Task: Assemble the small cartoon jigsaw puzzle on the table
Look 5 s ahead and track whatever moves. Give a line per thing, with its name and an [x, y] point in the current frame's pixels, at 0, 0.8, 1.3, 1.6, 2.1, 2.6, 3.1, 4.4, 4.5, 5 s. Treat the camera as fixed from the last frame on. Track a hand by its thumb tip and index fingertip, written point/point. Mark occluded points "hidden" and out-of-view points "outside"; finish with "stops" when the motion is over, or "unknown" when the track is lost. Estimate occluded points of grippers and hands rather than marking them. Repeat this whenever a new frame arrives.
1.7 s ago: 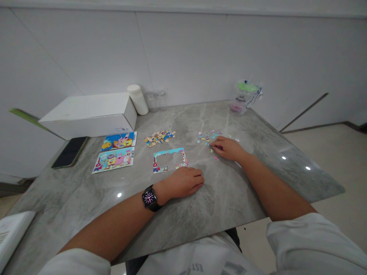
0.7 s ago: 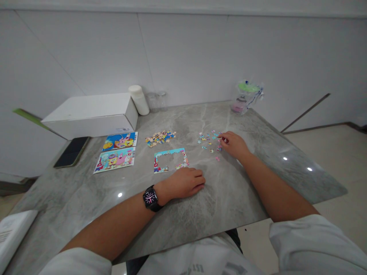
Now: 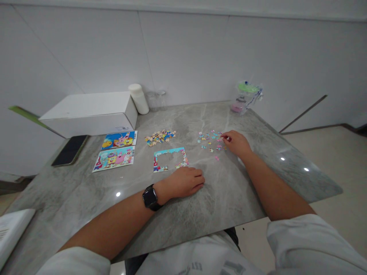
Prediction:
small colorful puzzle edge piece: [211, 150] [211, 150] [211, 150] [212, 153] [185, 144] [168, 152] [166, 164] stops
left hand: [202, 186]/[199, 186] [204, 197]/[202, 197] [204, 195]/[201, 195] [205, 195]/[202, 194] [199, 177]/[197, 177] [156, 154]/[157, 155] [160, 163]/[161, 164] [164, 165]/[162, 166] stops
right hand: [224, 139]/[221, 138] [231, 137]/[227, 136] [214, 148]/[213, 148] [213, 153]/[212, 153] [186, 144]/[186, 144] [170, 154]/[169, 155] [173, 164]/[170, 165] [171, 165]/[170, 167] [171, 166]/[170, 167] [170, 163]/[170, 164]

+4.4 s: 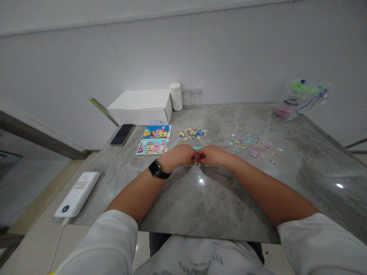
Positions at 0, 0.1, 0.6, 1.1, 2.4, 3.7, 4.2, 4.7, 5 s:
left hand: [194, 161]/[191, 161] [193, 161]/[191, 161] [194, 161]/[191, 161] [198, 158]/[195, 158] [221, 187]/[221, 185] stops
right hand: [201, 162]/[198, 163] [200, 162]/[198, 164] [200, 160]/[199, 161] [211, 141]/[211, 142] [269, 140]/[268, 141] [265, 145]/[255, 145] [263, 145]/[255, 146] [290, 141]/[280, 140] [282, 143]/[271, 142]

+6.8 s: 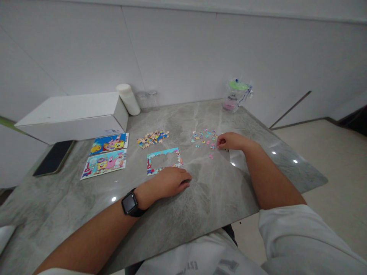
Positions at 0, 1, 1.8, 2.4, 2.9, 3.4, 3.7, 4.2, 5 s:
left hand: [189, 184]/[190, 184] [189, 185]/[190, 184] [188, 185]/[190, 184] [188, 185]/[191, 183] [188, 185]/[190, 184] [188, 185]/[190, 184] [188, 185]/[190, 183] [167, 154]/[169, 152] [166, 136]/[167, 136]
right hand: [220, 147]/[219, 148] [219, 139]/[217, 140] [212, 142]/[207, 142] [211, 138]/[206, 137] [217, 133]/[214, 131] [222, 132]/[219, 129] [230, 130]/[227, 124] [227, 132]/[225, 129] [226, 132]/[223, 130]

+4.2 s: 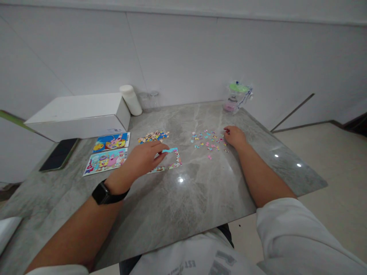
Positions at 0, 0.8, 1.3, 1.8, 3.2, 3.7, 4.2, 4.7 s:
left hand: [166, 154]/[168, 151] [165, 136]/[167, 136] [188, 144]/[192, 142] [195, 146]/[200, 146] [203, 158]/[210, 159] [221, 160]/[221, 153] [226, 150]/[224, 148] [227, 151]/[226, 150]

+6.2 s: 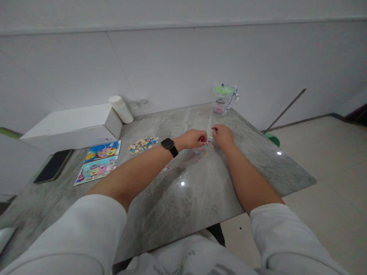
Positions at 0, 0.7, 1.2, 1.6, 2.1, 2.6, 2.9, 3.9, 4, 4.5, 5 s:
small white patterned puzzle edge piece: [206, 142] [138, 161] [142, 166] [139, 165] [132, 166] [149, 175] [149, 175] [154, 174] stops
left hand: [202, 144]/[205, 143] [137, 162]/[139, 155] [143, 168]/[145, 160] [144, 168]/[141, 163] [141, 167]/[141, 163] [146, 177]/[149, 178] [147, 178]/[150, 179] [147, 178]/[154, 176] [148, 178]/[154, 177] [149, 177]/[156, 176] [149, 177]/[155, 174]
right hand: [215, 130]/[211, 130] [150, 162]/[143, 159] [149, 167]/[145, 166] [149, 171]/[143, 170] [152, 170]/[150, 170] [154, 175]/[154, 175] [154, 175]/[153, 175] [159, 172]/[157, 172] [159, 173]/[157, 173] [158, 170]/[156, 170] [163, 151]/[161, 152]

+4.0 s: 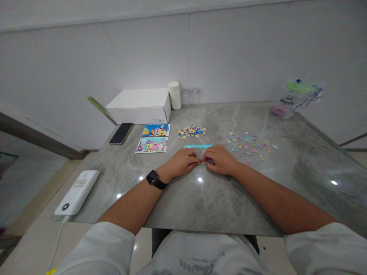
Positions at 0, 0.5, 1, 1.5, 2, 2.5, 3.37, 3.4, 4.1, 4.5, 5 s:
left hand: [198, 164]/[204, 165] [199, 164]/[204, 165] [198, 164]/[203, 163] [189, 155]/[191, 147] [186, 160]/[188, 147] [187, 160]/[190, 149] [187, 158]/[190, 148] [187, 158]/[190, 148] [183, 148]/[186, 144] [187, 148]/[189, 147] [186, 146]/[187, 145]
right hand: [207, 163]/[205, 162] [206, 160]/[204, 159] [219, 143]/[216, 143] [217, 150]/[213, 146] [214, 159]/[209, 151] [213, 161]/[209, 152] [216, 155]/[214, 154] [216, 155]/[214, 154] [219, 146]/[217, 147] [253, 120]/[249, 120] [242, 138]/[238, 137]

